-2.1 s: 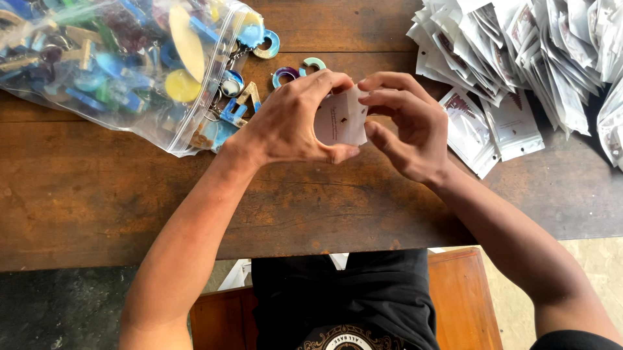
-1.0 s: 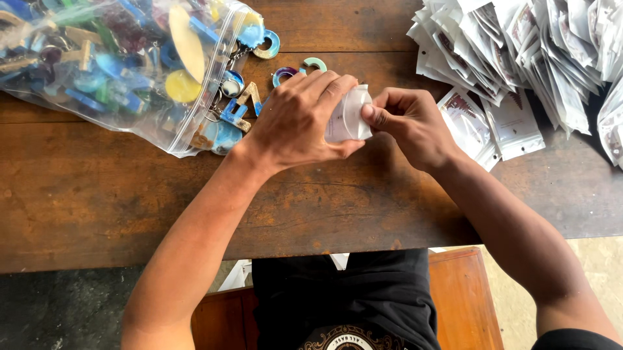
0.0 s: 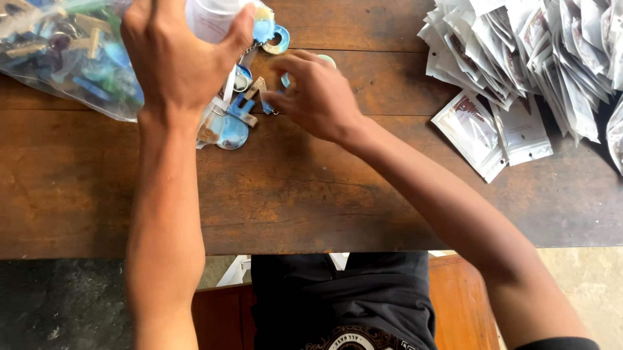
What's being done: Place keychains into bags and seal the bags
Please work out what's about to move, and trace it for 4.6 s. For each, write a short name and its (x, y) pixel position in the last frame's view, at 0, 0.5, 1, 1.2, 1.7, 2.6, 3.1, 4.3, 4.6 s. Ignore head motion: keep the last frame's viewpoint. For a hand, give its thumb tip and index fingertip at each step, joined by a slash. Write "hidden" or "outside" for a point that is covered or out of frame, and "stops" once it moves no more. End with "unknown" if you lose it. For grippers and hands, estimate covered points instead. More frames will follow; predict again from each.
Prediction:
white zip pouch with clear window (first): (216, 16) (213, 12) (236, 18) (247, 21) (248, 20) (243, 23) (300, 51) (374, 118) (378, 122)
blue and wood letter keychain: hidden hidden hidden hidden hidden (309, 64) (363, 45) (363, 135) (364, 139)
dark blue and white round keychain: (241, 79) (247, 66) (302, 63) (275, 71) hidden hidden hidden (268, 58) (268, 58)
left hand: (252, 1)/(197, 2) outside (268, 12)/outside (274, 22)/outside (275, 21)/outside (274, 18)/outside (333, 69)/(291, 16) (396, 142)/(375, 85) (398, 148)/(380, 87)
right hand: (264, 96)/(277, 87) (250, 78)/(255, 59) (302, 70)/(308, 52) (273, 73)/(278, 61) (257, 97)/(257, 104) (314, 79)/(317, 73) (364, 64)/(378, 56) (372, 118)/(384, 97) (369, 127)/(362, 118)

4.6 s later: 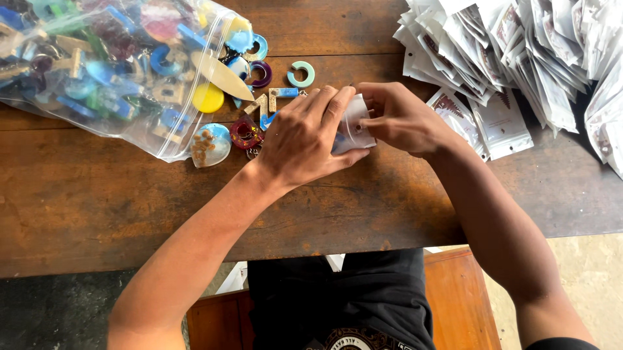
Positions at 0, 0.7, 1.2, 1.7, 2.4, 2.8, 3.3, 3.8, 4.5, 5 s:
white zip pouch with clear window (first): (352, 124) (341, 115) (345, 117) (341, 121) (329, 92) (327, 96) (337, 93) (334, 91) (337, 94) (340, 94)
blue and wood letter keychain: (340, 142) (334, 126) (337, 130) (333, 135) (322, 98) (318, 101) (326, 98) (319, 97) (320, 97) (325, 96)
left hand: (374, 149)/(351, 91) (365, 140)/(340, 77) (370, 144)/(346, 80) (365, 159)/(347, 74) (311, 112)/(305, 52) (299, 115)/(298, 46) (308, 106)/(301, 45) (302, 92)/(302, 47) (317, 104)/(303, 60) (321, 103)/(306, 58)
right hand: (344, 129)/(336, 121) (352, 105)/(350, 99) (348, 129)/(338, 126) (342, 135)/(331, 135) (354, 111)/(344, 105) (348, 118)/(339, 108) (359, 117)/(347, 115) (357, 116)/(339, 108) (358, 114)/(338, 111) (360, 111)/(350, 117)

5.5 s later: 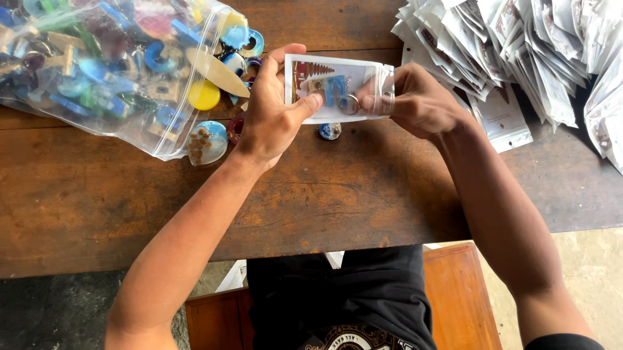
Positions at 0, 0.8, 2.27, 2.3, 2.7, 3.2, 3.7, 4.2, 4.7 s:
white zip pouch with clear window (first): (338, 88) (339, 90) (336, 92) (336, 92) (329, 88) (330, 87) (325, 84) (325, 86) (331, 96)
blue and wood letter keychain: (328, 90) (331, 90) (329, 95) (328, 95) (325, 87) (331, 85) (337, 86) (341, 84) (340, 102)
left hand: (321, 99)/(304, 51) (321, 98)/(303, 52) (319, 99)/(306, 55) (319, 100)/(306, 55) (313, 93)/(297, 54) (313, 90)/(296, 55) (309, 85)/(291, 53) (319, 93)/(295, 52) (326, 103)/(298, 51)
right hand: (362, 107)/(357, 112) (367, 106)/(363, 105) (362, 112)/(348, 119) (361, 114)/(349, 122) (352, 103)/(345, 100) (363, 99)/(357, 101) (377, 94)/(368, 94) (374, 81)/(360, 79) (377, 95)/(362, 104)

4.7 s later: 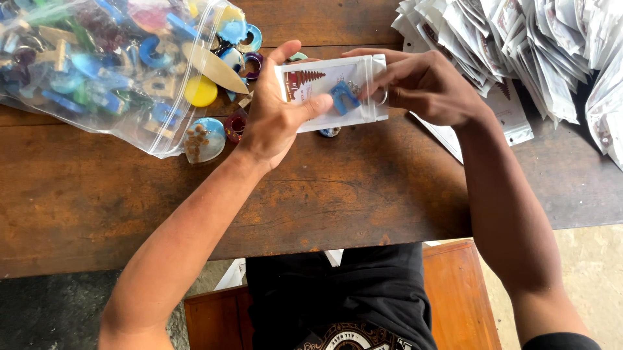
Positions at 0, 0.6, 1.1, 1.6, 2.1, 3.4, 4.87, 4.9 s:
white zip pouch with clear window (first): (331, 92) (332, 98) (330, 91) (332, 84) (330, 76) (333, 72) (344, 108) (343, 111)
blue and wood letter keychain: (341, 98) (329, 105) (322, 94) (321, 88) (320, 82) (322, 85) (344, 124) (344, 126)
left hand: (326, 100)/(298, 46) (312, 113)/(293, 37) (311, 92)/(310, 48) (308, 86)/(303, 55) (306, 79)/(294, 56) (312, 78)/(297, 59) (340, 94)/(333, 87) (344, 98)/(335, 86)
right hand: (379, 92)/(363, 100) (365, 122)/(339, 118) (368, 106)/(340, 96) (376, 88)/(355, 69) (390, 63)/(353, 73) (345, 82)/(368, 60) (343, 89)/(344, 88) (342, 90)/(342, 87)

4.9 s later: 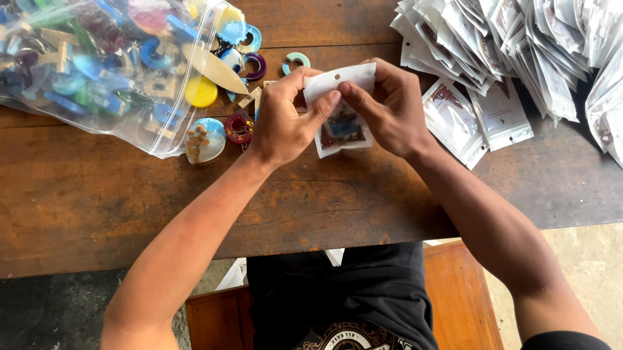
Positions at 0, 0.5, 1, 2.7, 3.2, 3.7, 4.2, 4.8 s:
white zip pouch with clear window (first): (341, 110) (334, 119) (304, 73) hidden hidden hidden hidden hidden
white zip pouch with clear window (second): hidden hidden hidden hidden hidden (399, 42) (336, 92) (340, 50)
blue and wood letter keychain: (342, 125) (337, 138) (316, 94) hidden hidden hidden hidden hidden
left hand: (341, 97)/(332, 86) (327, 82)/(322, 94) (276, 43)/(285, 44) (240, 26)/(241, 37) (268, 46)/(270, 59) (304, 68)/(301, 81) (313, 79)/(315, 66) (318, 79)/(310, 66)
right hand: (339, 89)/(339, 86) (339, 84)/(333, 95) (331, 103)/(325, 104) outside (462, 49)/(473, 23) (422, 48)/(415, 58) (359, 108)/(362, 85) (374, 96)/(365, 101)

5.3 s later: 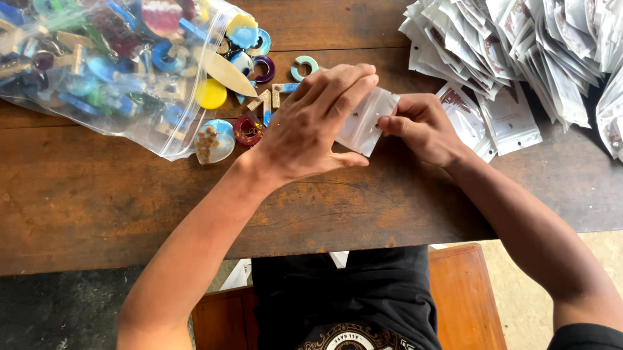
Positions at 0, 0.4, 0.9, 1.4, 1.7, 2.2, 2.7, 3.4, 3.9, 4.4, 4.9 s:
white zip pouch with clear window (second): (362, 119) (355, 128) (348, 119) (262, 48) (233, 35) (243, 39) (262, 48) (274, 56) (280, 61) (341, 110) (351, 113)
red glitter ring keychain: (248, 130) (248, 130) (248, 130) (248, 130) (248, 130) (248, 130) (248, 130) (249, 138) (314, 127) (356, 101) (338, 127)
blue, white and brown heart keychain: (214, 141) (214, 141) (214, 141) (214, 141) (216, 143) hidden hidden hidden hidden (240, 106) (240, 106)
left hand: (364, 174)/(371, 79) (377, 176)/(360, 97) (371, 154)/(343, 98) (302, 66)/(252, 35) (266, 43)/(216, 21) (275, 44)/(224, 19) (292, 63)/(247, 28) (303, 72)/(261, 37) (310, 81)/(269, 43) (367, 143)/(335, 82) (378, 144)/(343, 85)
right hand: (380, 121)/(384, 133) (376, 125)/(383, 142) (354, 111)/(366, 117) (297, 73)/(305, 78) (225, 174)/(211, 124) (241, 102)/(256, 115) (256, 98)/(265, 83) (265, 143)/(271, 134) (337, 125)/(330, 114) (373, 86)/(373, 81) (349, 108)/(366, 92)

